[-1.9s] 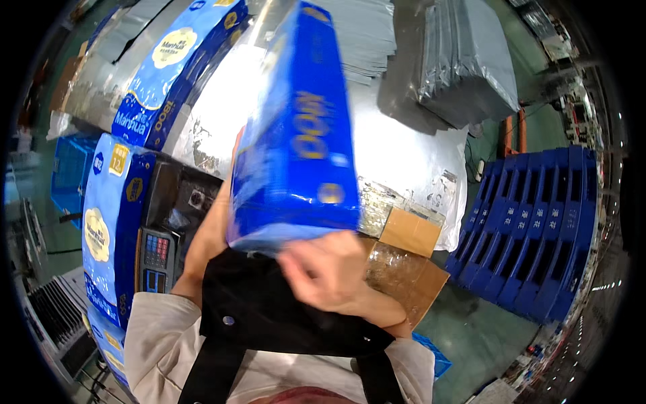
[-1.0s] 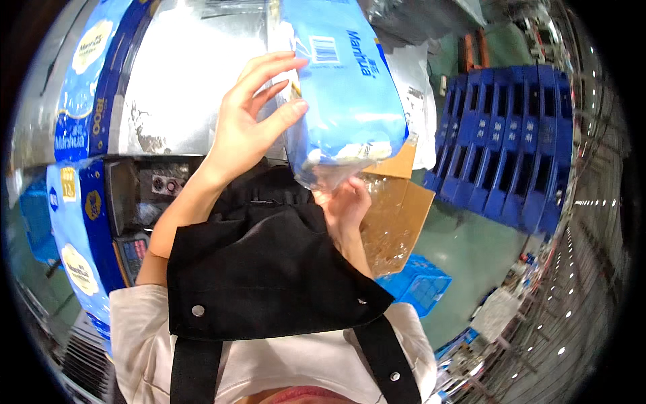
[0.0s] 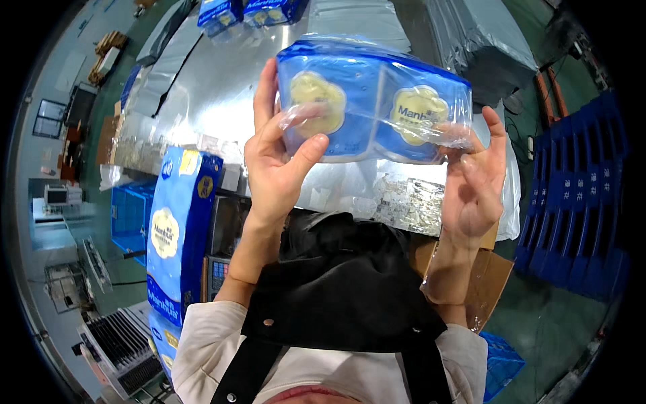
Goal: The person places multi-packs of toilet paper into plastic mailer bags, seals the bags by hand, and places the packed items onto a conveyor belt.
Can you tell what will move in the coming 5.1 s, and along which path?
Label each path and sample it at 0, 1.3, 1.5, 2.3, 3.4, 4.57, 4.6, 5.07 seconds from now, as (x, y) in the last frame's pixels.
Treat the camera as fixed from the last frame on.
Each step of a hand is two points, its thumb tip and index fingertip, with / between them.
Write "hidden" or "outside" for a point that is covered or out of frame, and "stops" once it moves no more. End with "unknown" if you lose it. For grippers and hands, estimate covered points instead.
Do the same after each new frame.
blue toilet paper multi-pack: (371, 101) (272, 224) (282, 213) (281, 217) (311, 150) (294, 143) (294, 143) (291, 152)
left hand: (323, 139)/(318, 120) (267, 291)/(263, 291) (266, 280)/(269, 280) (239, 206)/(248, 203) (284, 77)/(286, 67) (263, 93)/(264, 91) (263, 94)/(264, 92) (258, 113)/(261, 110)
right hand: (465, 162)/(480, 110) (308, 306)/(316, 288) (327, 297)/(327, 283) (314, 183)/(318, 179) (319, 59)/(327, 50) (344, 78)/(348, 77) (343, 80)/(348, 78) (338, 95)/(339, 95)

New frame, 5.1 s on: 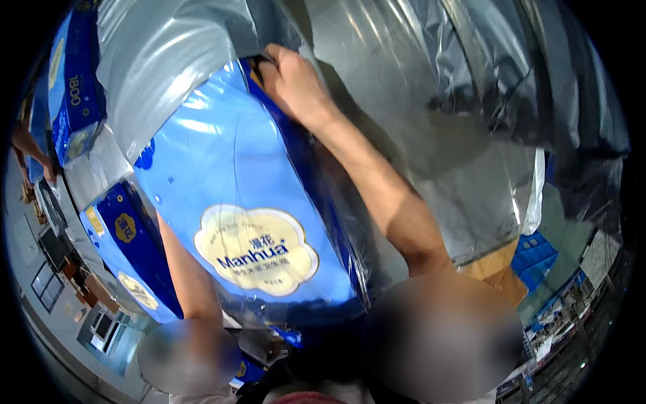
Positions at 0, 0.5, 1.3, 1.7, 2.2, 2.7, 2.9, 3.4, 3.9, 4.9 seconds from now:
blue toilet paper multi-pack: (247, 212) (259, 251) (315, 278) (310, 281) hidden hidden hidden hidden hidden hidden
gray plastic mailer bag: (172, 56) (141, 116) (278, 239) (288, 238) (282, 251) (249, 238) (239, 253) (235, 237) (251, 172) hidden
left hand: (163, 177)/(164, 166) (192, 217)/(193, 202) (272, 274)/(271, 264) (279, 288)/(274, 281) (293, 296)/(296, 295) (284, 286)/(286, 283) (283, 296)/(285, 292) (287, 287)/(285, 278) (244, 247)/(239, 240) unknown
right hand: (263, 64)/(264, 62) (297, 145)/(294, 145) (380, 266)/(383, 257) (317, 324)/(314, 313) (319, 288)/(314, 283) (356, 293)/(356, 289) (451, 269)/(450, 261) (396, 252)/(385, 252) (340, 195)/(336, 184) (583, 69)/(572, 60)

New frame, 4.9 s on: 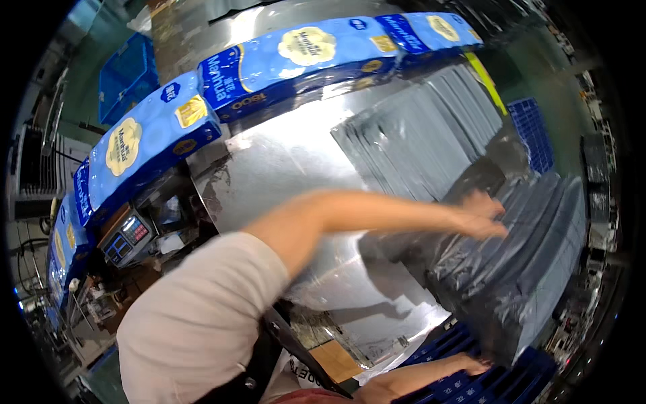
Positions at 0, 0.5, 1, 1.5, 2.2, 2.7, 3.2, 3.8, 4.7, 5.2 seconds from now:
blue toilet paper multi-pack: (141, 141) (149, 161) (183, 133) (390, 189) (390, 234) (390, 234) (390, 234) (390, 234) (396, 229) (383, 238)
blue toilet paper multi-pack: (298, 61) (298, 61) (298, 61) (298, 61) (312, 87) (402, 44) stops
blue toilet paper multi-pack: (66, 242) (66, 242) (66, 242) (66, 242) (66, 242) (149, 146) (178, 144) (312, 36) hidden hidden
gray plastic mailer bag: (399, 151) (399, 151) (399, 151) (399, 151) (399, 151) (399, 151) (399, 151) (399, 151) (399, 151) (414, 152)
left hand: (496, 225)/(493, 196) (158, 106)/(163, 99) (123, 103)/(166, 68) (421, 85)/(426, 81) (240, 88)/(238, 87) (226, 46)/(231, 49) (152, 118)/(159, 107) outside (416, 14)/(418, 5) (399, 130)/(409, 127)
right hand: (479, 330)/(477, 326) (153, 197)/(161, 212) (156, 186)/(161, 182) (433, 238)/(449, 223) (271, 151)/(284, 150) (278, 147)/(286, 143) (157, 194)/(187, 183) (399, 74)/(392, 70) (467, 185)/(483, 189) (476, 194)/(476, 207)

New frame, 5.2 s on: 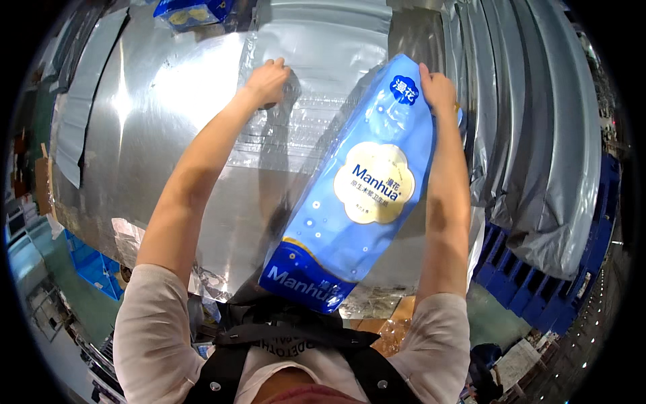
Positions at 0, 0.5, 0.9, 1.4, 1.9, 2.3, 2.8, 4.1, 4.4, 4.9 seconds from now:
blue toilet paper multi-pack: (363, 187) (312, 181) (318, 194) (283, 284) hidden hidden hidden hidden hidden hidden
gray plastic mailer bag: (313, 86) (256, 90) (241, 139) (298, 212) (312, 244) (302, 263) (314, 180) (310, 249) (308, 224) (322, 160)
left hand: (277, 85)/(283, 70) (288, 27)/(284, 24) (265, 66)/(261, 69) (237, 245)/(236, 239) (262, 278)/(260, 280) (254, 279)/(250, 286) (243, 263)/(241, 263) (251, 269)/(268, 263) (240, 257)/(242, 252) (255, 208)/(272, 204)
right hand: (416, 66)/(429, 75) (324, 34)/(331, 27) (388, 89)/(389, 87) (345, 254)/(348, 250) (346, 276)/(346, 272) (307, 290)/(314, 290) (279, 276)/(280, 272) (356, 280)/(349, 277) (372, 262)/(369, 259) (348, 229)/(356, 214)

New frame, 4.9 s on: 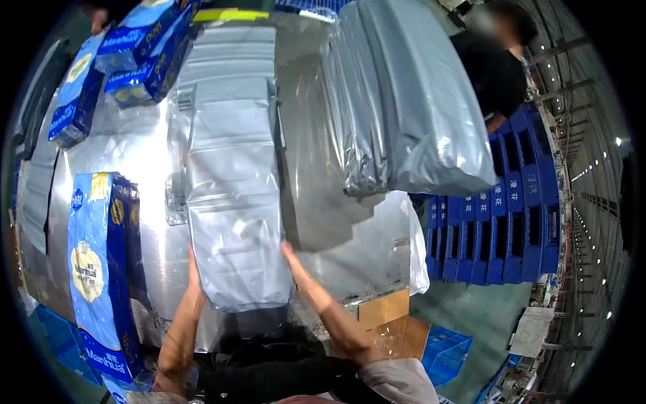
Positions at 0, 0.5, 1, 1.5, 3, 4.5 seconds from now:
gray plastic mailer bag: (237, 192) (402, 152) (442, 65) (446, 42) stops
blue toilet paper multi-pack: (101, 268) (101, 268) (101, 268) (99, 260) (240, 224) hidden
gray plastic mailer bag: hidden hidden (211, 154) (211, 154) (214, 120) (234, 220)
left hand: (194, 248)/(209, 246) (319, 211)/(339, 180) (412, 93)/(371, 71) (84, 308)/(78, 310) (197, 149)/(199, 142) (241, 315)/(237, 311)
right hand: (277, 248)/(284, 239) (487, 272)/(473, 203) (490, 153)/(473, 135) (255, 317)/(254, 308) (244, 120)/(255, 110) (275, 280)/(282, 278)

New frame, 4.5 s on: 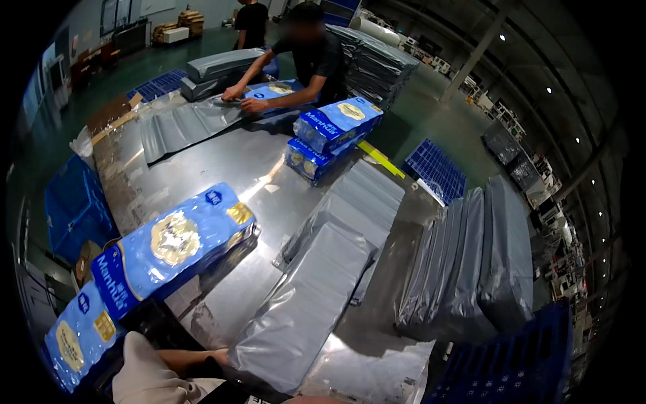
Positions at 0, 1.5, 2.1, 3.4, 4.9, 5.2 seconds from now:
gray plastic mailer bag: (303, 303) (288, 334) (290, 335) (501, 321) (517, 241) (517, 241)
blue toilet paper multi-pack: (172, 247) (172, 247) (172, 247) (172, 247) (211, 246) (260, 253)
left hand: (259, 359)/(257, 355) (228, 344)/(226, 343) (229, 337)/(248, 343) (503, 270)/(501, 267) (178, 240)/(186, 249) (228, 274)/(238, 268)
right hand: (302, 359)/(306, 362) outside/(275, 403) (313, 385)/(305, 374) (548, 347)/(541, 324) (228, 287)/(221, 287) (281, 294)/(293, 282)

